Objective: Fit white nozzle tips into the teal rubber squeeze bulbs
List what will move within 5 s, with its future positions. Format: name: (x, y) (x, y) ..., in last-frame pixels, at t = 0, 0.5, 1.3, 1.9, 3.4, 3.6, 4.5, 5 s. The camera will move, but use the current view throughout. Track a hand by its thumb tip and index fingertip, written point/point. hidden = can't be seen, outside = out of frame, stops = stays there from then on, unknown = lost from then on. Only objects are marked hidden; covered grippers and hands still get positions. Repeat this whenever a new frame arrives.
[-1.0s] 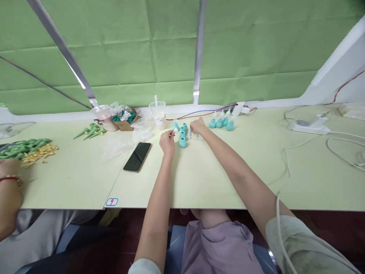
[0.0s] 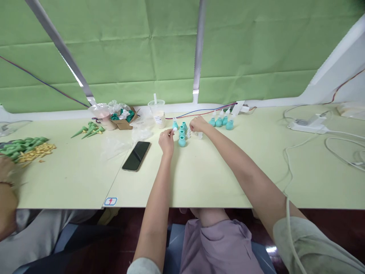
right hand: (194, 129)/(192, 130) (200, 124)/(198, 125) (205, 131)/(199, 129) (204, 133)/(201, 131) (202, 129)/(200, 130) (205, 130)/(204, 130) (199, 129)/(198, 129) (194, 131)/(192, 131)

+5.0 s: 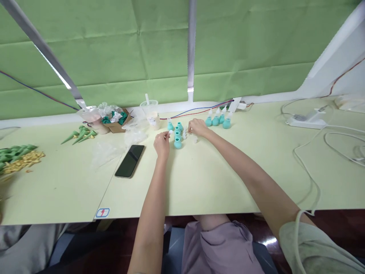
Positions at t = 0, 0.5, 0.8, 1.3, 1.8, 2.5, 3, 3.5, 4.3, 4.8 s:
translucent white nozzle tip: hidden hidden hidden (189, 131) (188, 131) (189, 131) (215, 137) (200, 130) (196, 130) hidden
right hand: (190, 132)/(188, 132) (191, 129)/(189, 129) (192, 132)/(190, 131) (190, 130)/(187, 130) (190, 131)/(187, 131) (189, 132)/(188, 131) (217, 139)/(215, 135) (202, 133)/(200, 130) (197, 132)/(195, 128) (197, 139)/(195, 136)

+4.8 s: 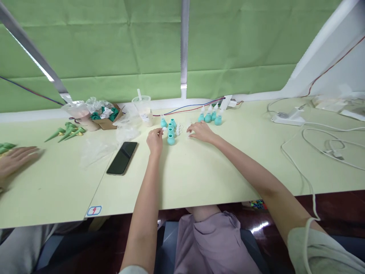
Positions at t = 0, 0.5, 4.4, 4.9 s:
right hand: (190, 136)/(188, 133) (190, 132)/(188, 126) outside outside

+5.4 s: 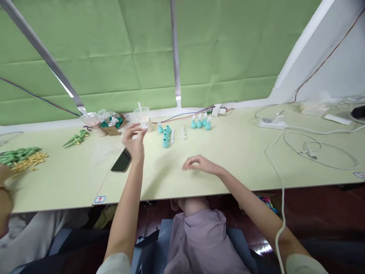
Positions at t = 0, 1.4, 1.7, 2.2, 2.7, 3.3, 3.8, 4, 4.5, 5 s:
teal rubber squeeze bulb: (161, 129) (185, 151) (186, 153) (186, 157) (187, 154) (172, 141) (150, 142) (150, 141) (151, 142) (157, 139)
translucent white nozzle tip: (144, 126) (192, 144) (193, 146) (194, 150) (198, 145) (200, 141) (187, 147) (178, 137) hidden hidden
white nozzle connector: (160, 124) (189, 146) (190, 148) (191, 152) (191, 149) (172, 135) (146, 137) (146, 138) (148, 136) (158, 134)
left hand: (143, 129)/(141, 129) (189, 143)/(190, 148) (190, 145)/(191, 150) (192, 148)/(192, 154) (191, 147)/(193, 152) (173, 138)/(172, 135) (145, 137)/(145, 135) (146, 138)/(146, 136) (147, 137)/(147, 135) (159, 136)/(157, 132)
right hand: (186, 169)/(184, 171) (192, 145)/(191, 138) (195, 146)/(193, 148) (195, 148)/(193, 150) (197, 144)/(197, 146) (202, 140)/(201, 141) (186, 147)/(187, 147) (179, 138)/(177, 137) (176, 135)/(177, 136) (171, 129)/(169, 130)

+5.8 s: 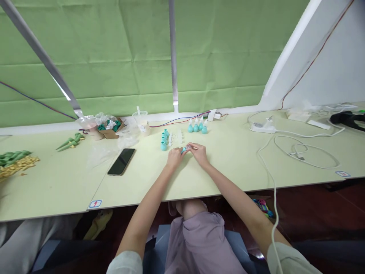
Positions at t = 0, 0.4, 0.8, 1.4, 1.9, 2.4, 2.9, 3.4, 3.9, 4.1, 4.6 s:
teal rubber squeeze bulb: (184, 150) (173, 145) (148, 143) (146, 141) (157, 132) (159, 131) stops
teal rubber squeeze bulb: (204, 130) (204, 130) (204, 130) (204, 130) (204, 130) (204, 130) (204, 128) (180, 139) (161, 138) (151, 137) (156, 138)
translucent white nozzle tip: (206, 123) (206, 123) (206, 123) (206, 123) (206, 123) (206, 123) (206, 121) (189, 136) (203, 135) (196, 136) (193, 139)
white nozzle connector: (187, 148) (187, 144) (176, 141) hidden hidden hidden hidden hidden hidden hidden hidden
left hand: (187, 150)/(184, 153) (176, 144)/(175, 142) (151, 140)/(150, 139) (148, 140)/(146, 140) (157, 131)/(157, 130) (161, 132)/(159, 131) (155, 131)/(152, 127) (181, 140)/(181, 132) (166, 134)/(164, 133) (152, 131)/(149, 131) (155, 134)/(154, 134)
right hand: (187, 147)/(186, 147) (189, 145)/(186, 141) (176, 142)/(176, 140) (186, 138)/(186, 137) (188, 138)/(186, 138) (187, 137)/(185, 137) (204, 124)/(206, 117) (188, 135)/(190, 133) (202, 133)/(205, 133) (197, 136)/(196, 134) (191, 138)/(192, 138)

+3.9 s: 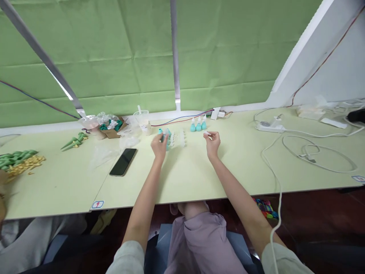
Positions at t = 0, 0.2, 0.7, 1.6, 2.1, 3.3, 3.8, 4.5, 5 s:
teal rubber squeeze bulb: (163, 139) (153, 137) (157, 137) stops
translucent white nozzle tip: (206, 135) (199, 136) (195, 138) (187, 144) stops
left hand: (167, 134)/(165, 133) (154, 131)/(151, 130) (157, 134)/(155, 133) (188, 146)/(187, 142) (185, 145)/(184, 143) stops
right hand: (205, 134)/(208, 133) (200, 136)/(199, 134) (194, 138)/(195, 138) (188, 143)/(189, 142) (186, 144)/(185, 142) stops

